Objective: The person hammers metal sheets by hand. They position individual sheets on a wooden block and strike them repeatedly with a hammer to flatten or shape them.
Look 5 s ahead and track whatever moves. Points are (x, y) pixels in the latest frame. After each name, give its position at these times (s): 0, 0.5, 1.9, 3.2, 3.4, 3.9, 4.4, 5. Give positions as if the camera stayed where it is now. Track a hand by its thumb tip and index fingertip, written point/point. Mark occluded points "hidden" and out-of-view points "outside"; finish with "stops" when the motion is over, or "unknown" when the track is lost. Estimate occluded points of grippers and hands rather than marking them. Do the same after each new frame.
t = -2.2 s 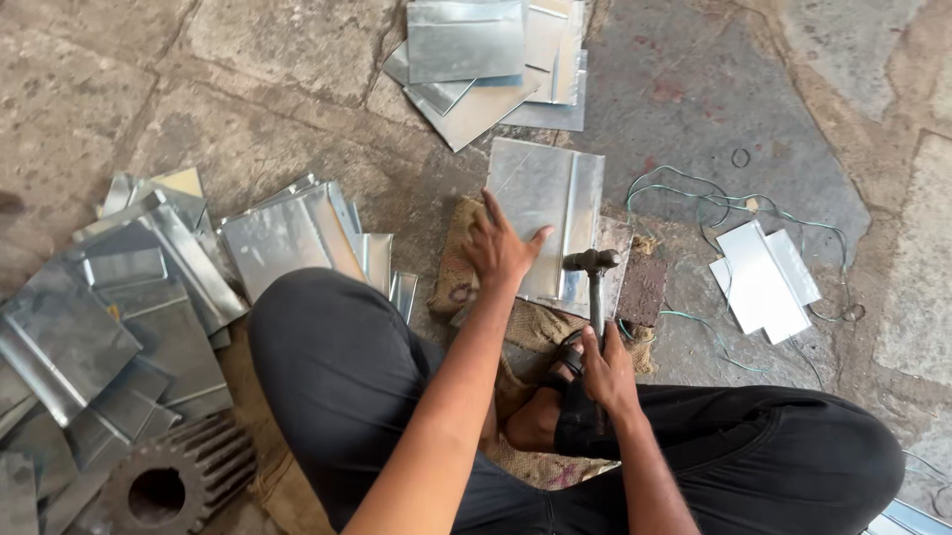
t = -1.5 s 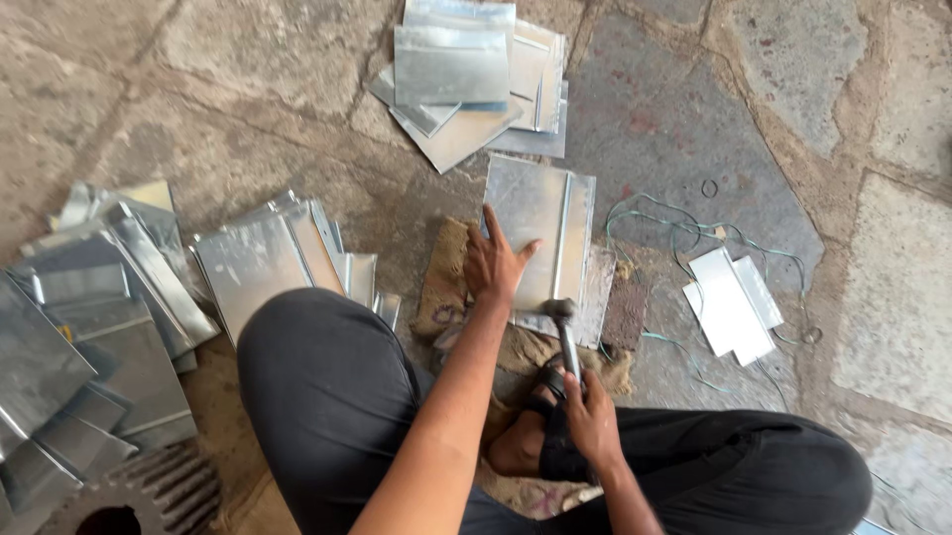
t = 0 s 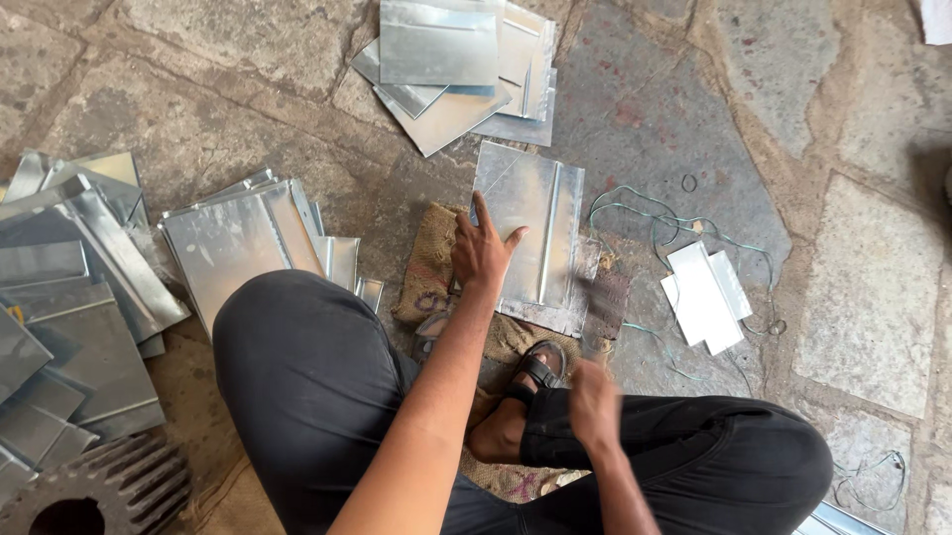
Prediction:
metal hammer: (598, 324) (725, 372) (597, 326) (583, 310) (584, 309) (573, 313) (593, 324) (621, 317)
seamed metal sheet: (527, 227) (524, 230) (480, 84) outside stops
seamed metal sheet: (241, 247) (241, 247) (241, 247) (241, 247) (268, 268) (253, 276) (257, 133) (509, 235)
left hand: (522, 235)/(470, 197) (518, 235)/(468, 197) (464, 131)/(437, 126) (308, 275)/(280, 275) (322, 274)/(296, 269) (333, 280)/(312, 274) (303, 161)/(279, 161) (529, 281)/(532, 268)
right hand: (594, 368)/(585, 372) (667, 374)/(636, 361) (578, 348)/(584, 360) (560, 336)/(565, 337) (564, 335)/(570, 337) (555, 340)/(560, 339) (592, 338)/(572, 335) (604, 328)/(605, 324)

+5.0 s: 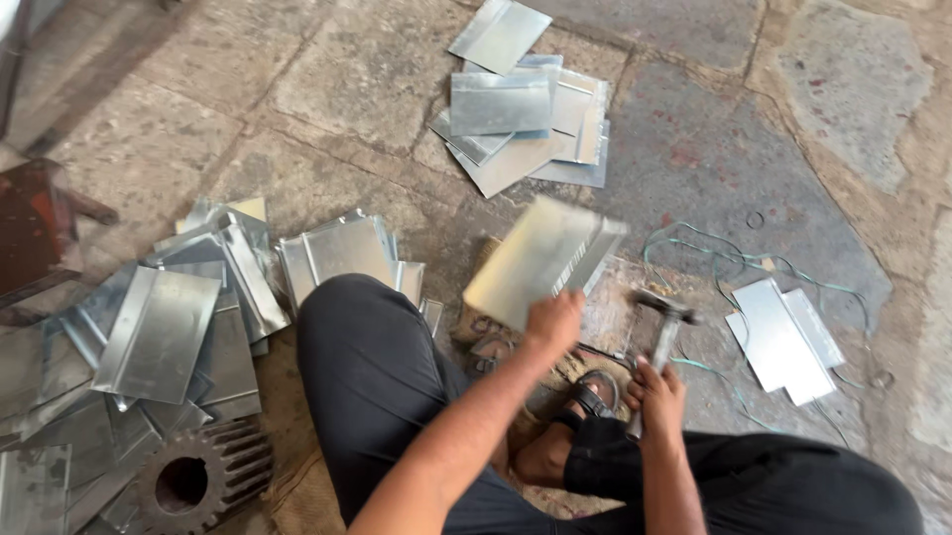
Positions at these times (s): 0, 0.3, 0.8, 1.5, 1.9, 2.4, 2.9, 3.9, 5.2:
metal hammer: (659, 351) (675, 342) (646, 337) (631, 338) (633, 338) (629, 333) (648, 339) (693, 343) (690, 355)
seamed metal sheet: (544, 267) (557, 276) (578, 274) (577, 272) (575, 269) (553, 251) stops
left hand: (567, 313)/(572, 301) (567, 335)/(572, 325) (524, 266)/(497, 264) (538, 254)/(507, 252) (534, 249)/(506, 253) (518, 237)/(486, 241) (538, 243)/(486, 234) (535, 243)/(487, 237) (526, 244)/(489, 248)
right hand: (639, 360)/(643, 357) (651, 357)/(659, 354) (625, 359)/(649, 343) (612, 363)/(633, 351) (618, 359)/(621, 357) (618, 355)/(615, 359) (636, 369)/(647, 368) (671, 363)/(663, 367) (673, 371)/(658, 381)

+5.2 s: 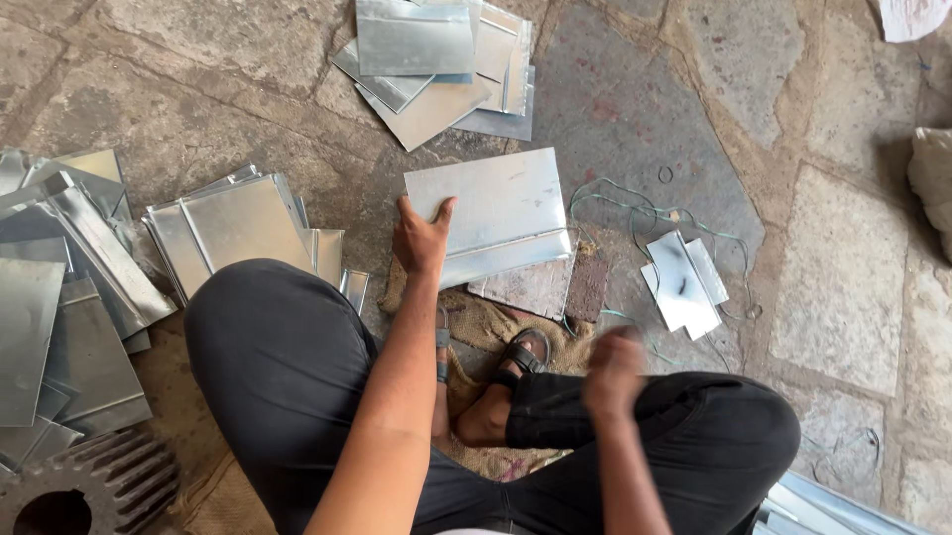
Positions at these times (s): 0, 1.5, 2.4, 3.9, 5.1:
metal hammer: (637, 321) (582, 314) (732, 292) (821, 424) (637, 312)
seamed metal sheet: (488, 217) (496, 210) (510, 207) (522, 203) (519, 196)
left hand: (455, 204)/(411, 207) (449, 194)/(412, 196) (463, 196)/(442, 202) (467, 196)/(452, 200) (466, 193)/(456, 198)
right hand: (623, 338)/(606, 346) (571, 356)/(563, 368) (691, 357)/(670, 350) (732, 425)/(707, 407) (620, 381)/(606, 392)

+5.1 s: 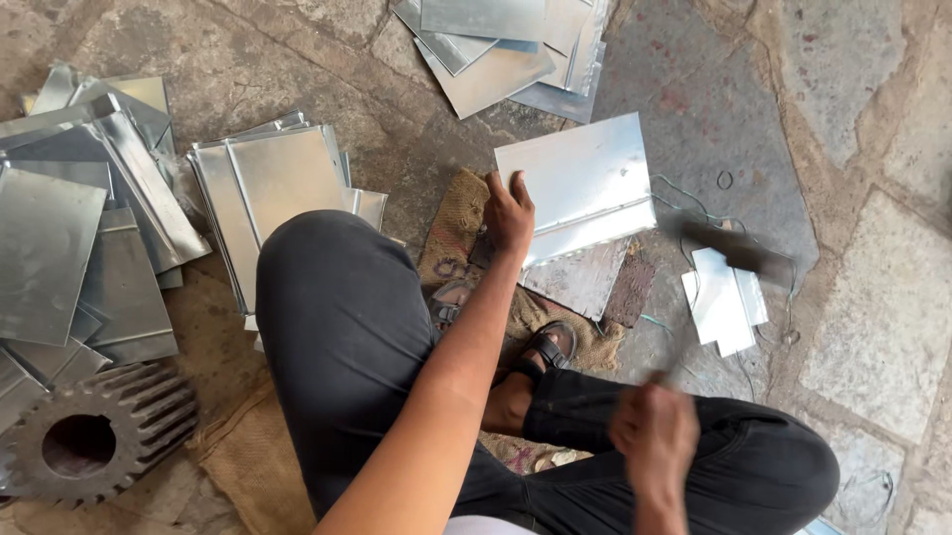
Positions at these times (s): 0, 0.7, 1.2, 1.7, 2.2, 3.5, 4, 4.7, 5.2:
metal hammer: (692, 327) (680, 320) (578, 332) (565, 340) (899, 503) (841, 353) (620, 314) (646, 291) (613, 305)
seamed metal sheet: (574, 187) (575, 188) (571, 199) (573, 196) (569, 200) (567, 192) (563, 206) (551, 196) (549, 207)
left hand: (520, 177)/(508, 180) (516, 176)/(508, 181) (501, 187)/(499, 189) (502, 193)/(502, 197) (516, 190)/(489, 190) (507, 185)/(488, 185) (505, 188)/(482, 183) (493, 201)/(479, 204) (498, 206)/(468, 210)
right hand: (665, 393)/(645, 401) (653, 388)/(636, 393) (586, 384)/(588, 390) (580, 387)/(582, 394) (830, 497)/(804, 446) (741, 412)/(697, 391) (618, 372)/(603, 389) (641, 360)/(621, 369) (613, 341)/(602, 356)

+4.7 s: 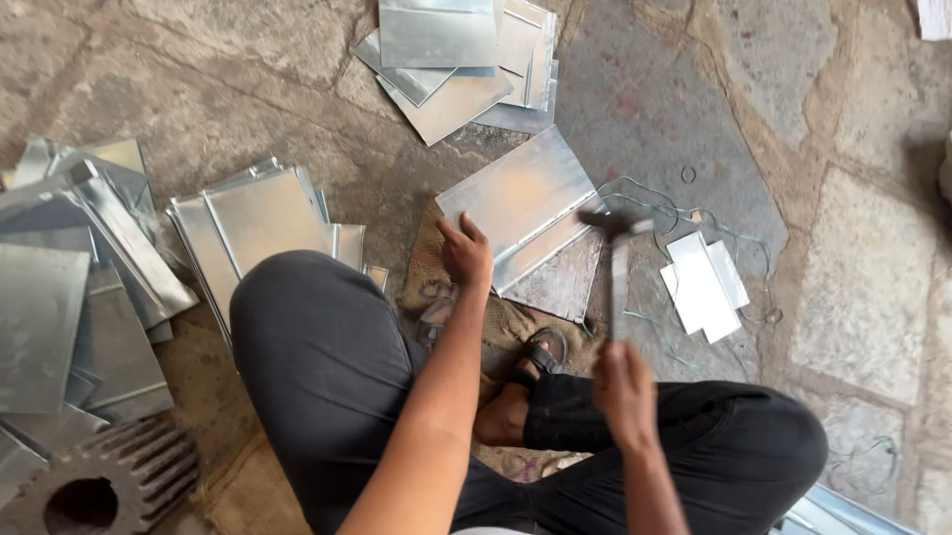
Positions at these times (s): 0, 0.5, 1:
metal hammer: (616, 290) (589, 307) (863, 401)
right hand: (618, 357)/(602, 369) (592, 342)/(584, 358) (747, 383)/(700, 361)

